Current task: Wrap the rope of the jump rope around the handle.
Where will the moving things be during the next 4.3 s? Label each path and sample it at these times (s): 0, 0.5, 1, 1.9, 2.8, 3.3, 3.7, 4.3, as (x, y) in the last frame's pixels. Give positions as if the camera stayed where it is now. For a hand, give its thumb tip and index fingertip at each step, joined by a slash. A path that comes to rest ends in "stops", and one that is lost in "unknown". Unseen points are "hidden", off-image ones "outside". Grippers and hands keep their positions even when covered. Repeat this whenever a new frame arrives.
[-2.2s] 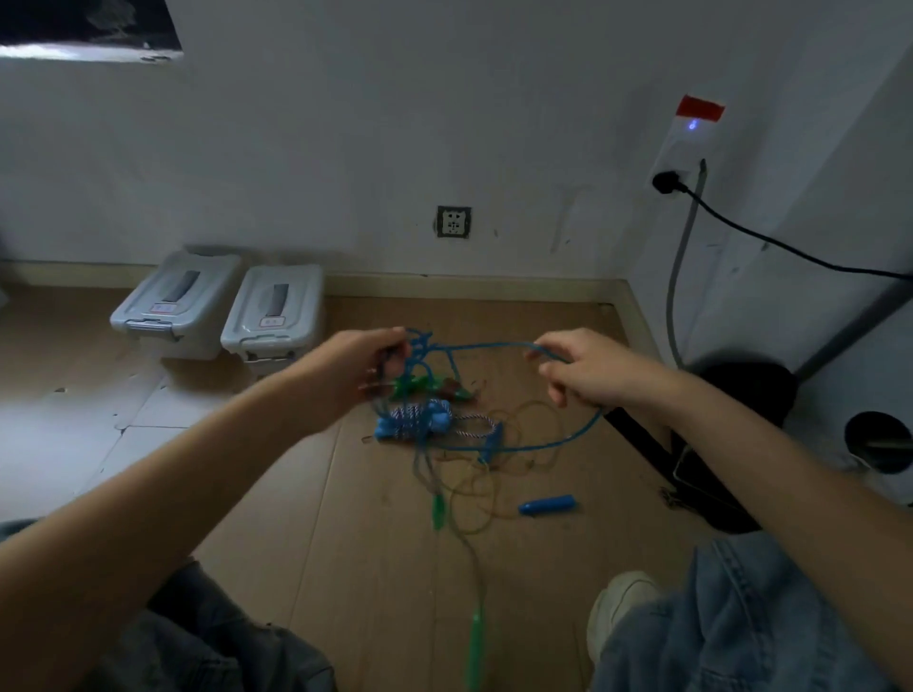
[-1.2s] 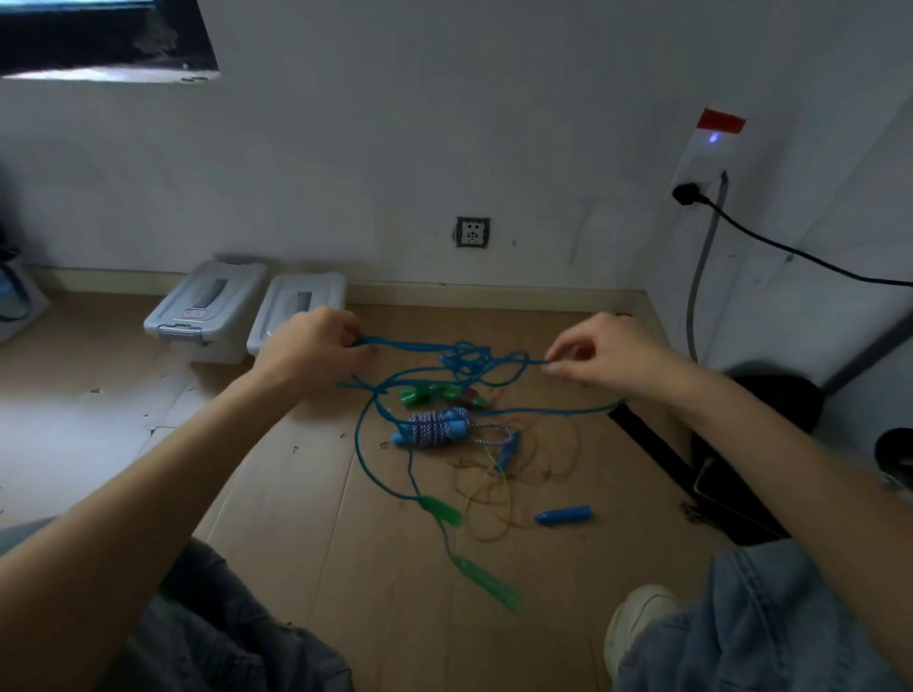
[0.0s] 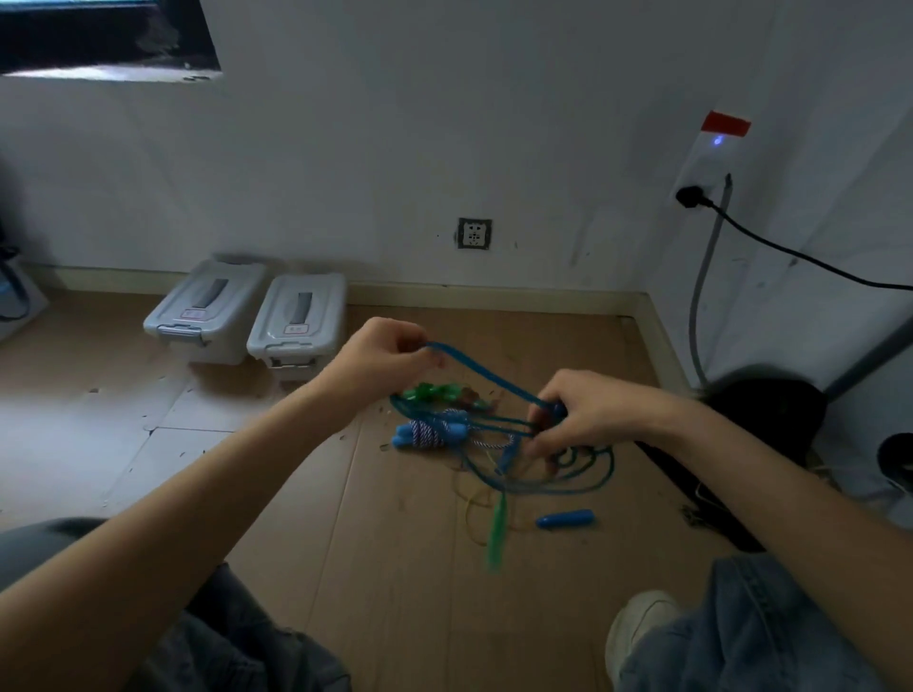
blue jump rope with green handles: (511, 425) (502, 405) (452, 433) (460, 434) (499, 411) (567, 418) (519, 439) (471, 389)
left hand: (436, 352)/(438, 366) (449, 359)/(438, 385) (476, 367)/(463, 408) (461, 370)/(464, 393) (393, 432)/(402, 417) (536, 466)/(550, 412) (479, 490)/(466, 520) (377, 301)/(403, 310)
right hand: (516, 451)/(524, 448) (530, 415)/(527, 375) (457, 422)/(472, 425) (453, 413)/(475, 412) (563, 287)/(561, 303) (543, 282)/(533, 296) (594, 297)/(577, 304) (494, 399)/(489, 427)

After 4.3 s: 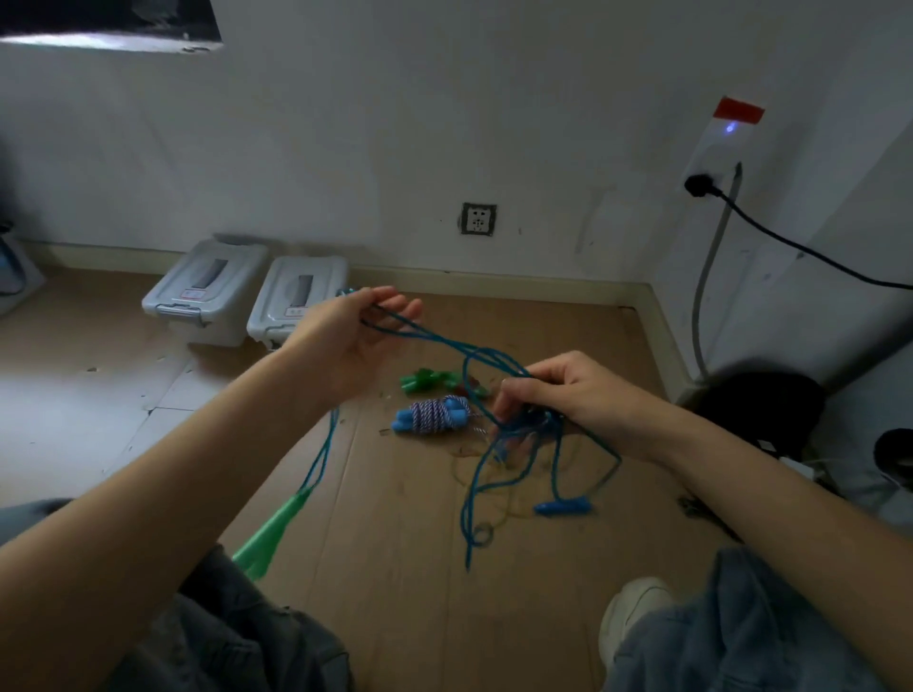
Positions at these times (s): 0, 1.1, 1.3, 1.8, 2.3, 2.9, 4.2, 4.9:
blue jump rope with green handles: (478, 374) (409, 399) (420, 408) (484, 382) (521, 371) (449, 315) (464, 353) (432, 351)
left hand: (384, 283)/(410, 292) (432, 362)/(430, 374) (449, 356)/(459, 369) (461, 367)/(463, 355) (467, 306)/(464, 333) (352, 284)/(359, 285) (415, 291)/(423, 301) (388, 307)/(399, 318)
right hand: (501, 384)/(496, 412) (522, 395)/(524, 377) (495, 351)/(500, 304) (503, 345)/(502, 353) (553, 302)/(551, 313) (612, 314)/(611, 315) (509, 376)/(511, 371) (572, 299)/(563, 293)

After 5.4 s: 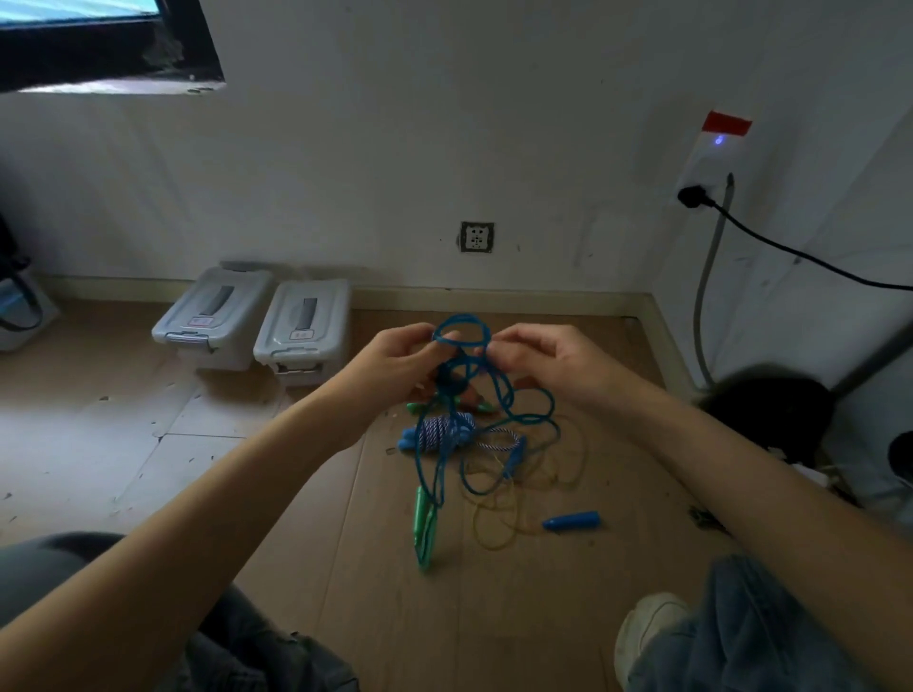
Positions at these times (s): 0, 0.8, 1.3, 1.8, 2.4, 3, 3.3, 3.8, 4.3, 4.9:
blue jump rope with green handles: (456, 385) (466, 356) (465, 364) (484, 376) (445, 372) (452, 385) (447, 379) (432, 390) (450, 378) (460, 411)
left hand: (459, 335)/(467, 352) (406, 291)/(427, 284) (446, 320)/(424, 253) (458, 343)/(467, 310) (441, 319)/(458, 321) (484, 367)/(475, 335) (416, 397)/(437, 358) (418, 478)/(436, 362) (396, 401)/(420, 353) (468, 358)/(487, 360)
right hand: (480, 351)/(473, 360) (549, 329)/(541, 355) (484, 404)/(486, 371) (521, 339)/(519, 357) (485, 389)/(486, 344) (465, 380)/(472, 377) (564, 288)/(566, 298) (486, 389)/(477, 400) (576, 317)/(608, 327) (481, 395)/(475, 388)

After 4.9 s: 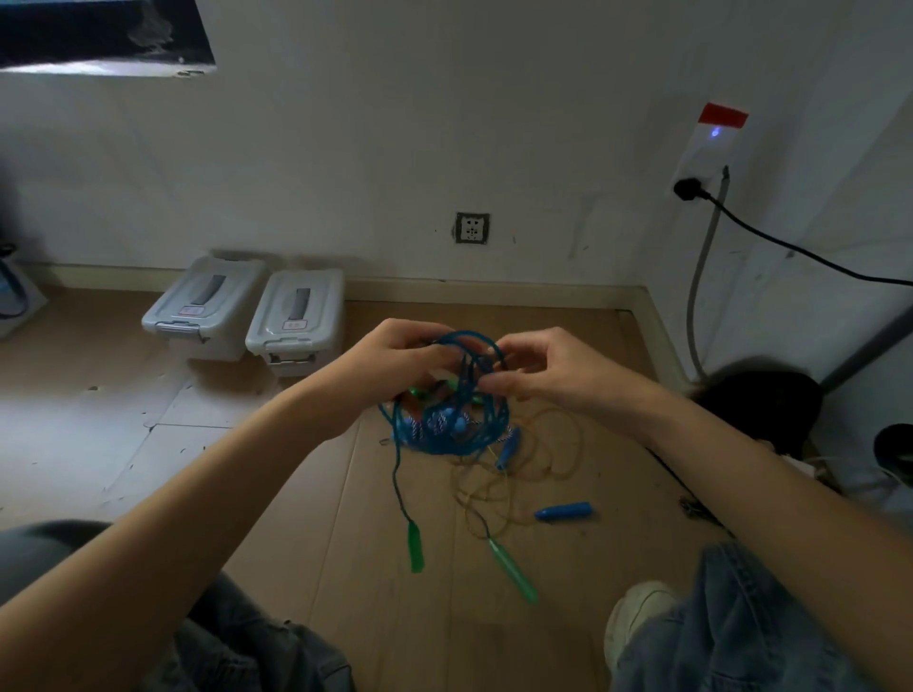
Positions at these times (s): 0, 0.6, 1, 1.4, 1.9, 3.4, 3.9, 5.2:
blue jump rope with green handles: (454, 399) (490, 384) (495, 377) (460, 378) (500, 406) (398, 485) (429, 480) (456, 394)
left hand: (462, 347)/(481, 349) (420, 328)/(419, 300) (475, 376)/(482, 366) (399, 276)/(409, 282) (463, 374)/(460, 361) (461, 329)/(457, 350) (484, 376)/(472, 416) (346, 334)/(354, 337)
right hand: (475, 384)/(469, 377) (514, 326)/(500, 348) (521, 331)/(507, 332) (537, 414)/(546, 432) (535, 280)/(521, 289) (494, 303)/(457, 351) (473, 428)/(450, 379) (567, 265)/(556, 289)

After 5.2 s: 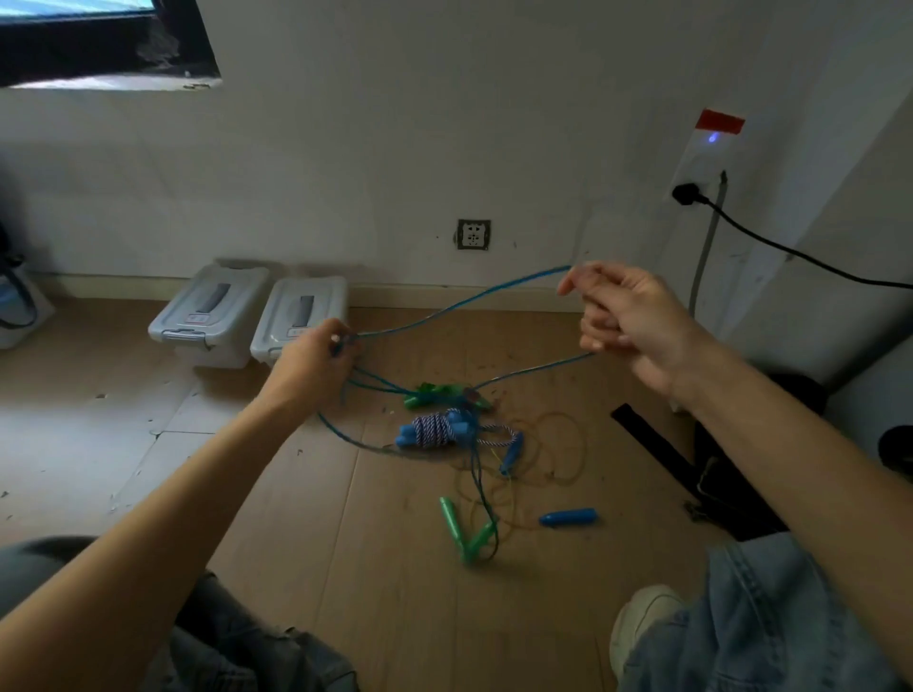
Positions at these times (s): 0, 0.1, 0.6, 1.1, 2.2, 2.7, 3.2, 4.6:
blue jump rope with green handles: (459, 399) (436, 408) (401, 467) (501, 398) (408, 479) (444, 489) (473, 453) (495, 432)
left hand: (351, 342)/(358, 344) (353, 320)/(367, 327) (436, 371)/(435, 388) (338, 389)/(345, 367) (462, 366)/(441, 398) (470, 399)/(476, 425) (430, 393)/(450, 406) (435, 408)/(423, 419)
right hand: (567, 273)/(557, 296) (540, 337)/(533, 348) (465, 380)/(461, 363) (574, 256)/(559, 280) (482, 349)/(479, 370) (484, 427)/(472, 357) (531, 317)/(522, 341) (534, 401)/(525, 411)

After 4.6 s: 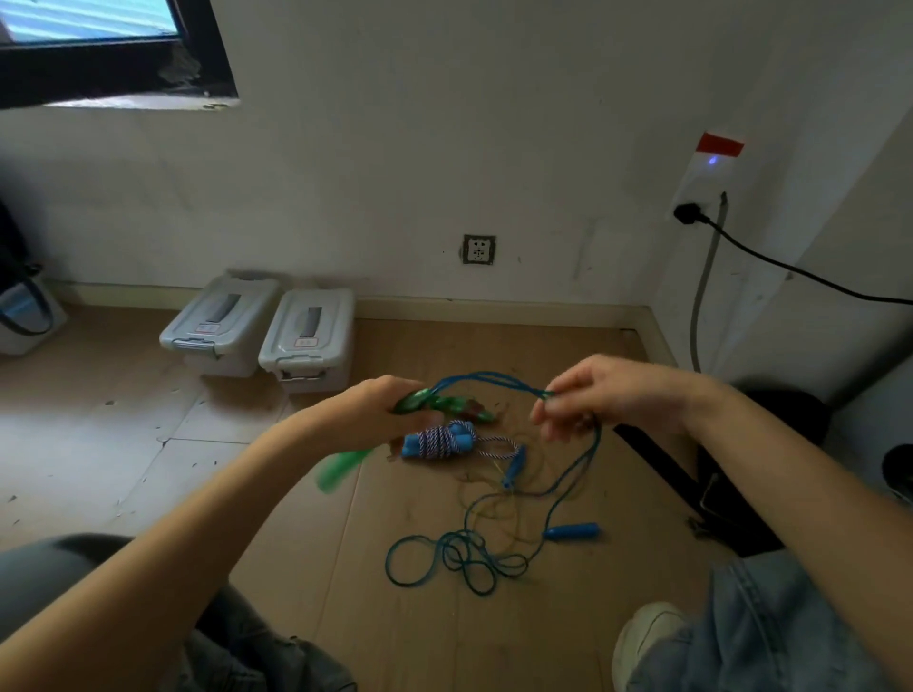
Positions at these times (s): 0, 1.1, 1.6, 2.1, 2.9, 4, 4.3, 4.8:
blue jump rope with green handles: (499, 442) (490, 442) (487, 547) (513, 411) (491, 373) (533, 497) (457, 343) (505, 474)
left hand: (441, 419)/(429, 429) (462, 432)/(465, 435) (473, 550)/(475, 550) (490, 419)/(508, 415) (473, 377)/(466, 368) (490, 491)/(519, 475) (443, 358)/(444, 356) (467, 473)/(491, 458)
right hand: (537, 413)/(529, 422) (509, 389)/(510, 415) (503, 525)/(500, 522) (510, 379)/(511, 400) (497, 392)/(517, 443) (494, 409)/(519, 428) (485, 422)/(504, 448) (494, 421)/(512, 434)

